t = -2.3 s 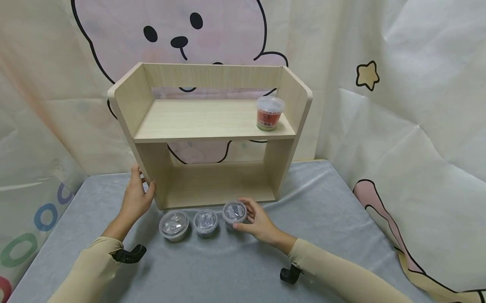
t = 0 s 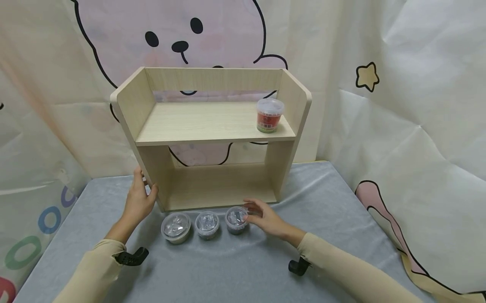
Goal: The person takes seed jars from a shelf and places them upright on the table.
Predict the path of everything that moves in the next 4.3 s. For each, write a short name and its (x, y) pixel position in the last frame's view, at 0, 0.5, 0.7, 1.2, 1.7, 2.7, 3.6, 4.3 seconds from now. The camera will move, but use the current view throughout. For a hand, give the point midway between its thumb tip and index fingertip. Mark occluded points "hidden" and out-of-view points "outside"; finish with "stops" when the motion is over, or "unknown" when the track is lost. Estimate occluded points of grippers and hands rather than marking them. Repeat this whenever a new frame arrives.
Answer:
right hand: (248, 210) (252, 203) (254, 195) (258, 181) (267, 168) (290, 132) (286, 111) (279, 106)

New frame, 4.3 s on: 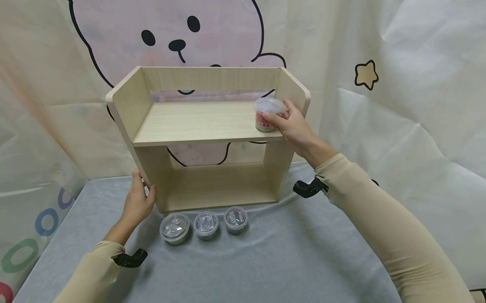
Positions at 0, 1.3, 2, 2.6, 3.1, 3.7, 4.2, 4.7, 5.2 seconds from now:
clear seed jar with red label: (267, 114) (267, 115) (265, 116) (265, 118) (265, 123) (261, 134) (262, 147) (263, 160) (265, 171)
right hand: (278, 104) (269, 107) (267, 108) (268, 109) (267, 114) (266, 127) (267, 140) (267, 156) (269, 169)

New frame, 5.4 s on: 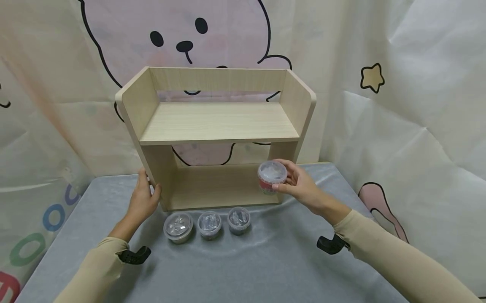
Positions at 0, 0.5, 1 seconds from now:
clear seed jar with red label: (271, 177) (275, 188) (276, 199)
right hand: (276, 175) (280, 186) (280, 197)

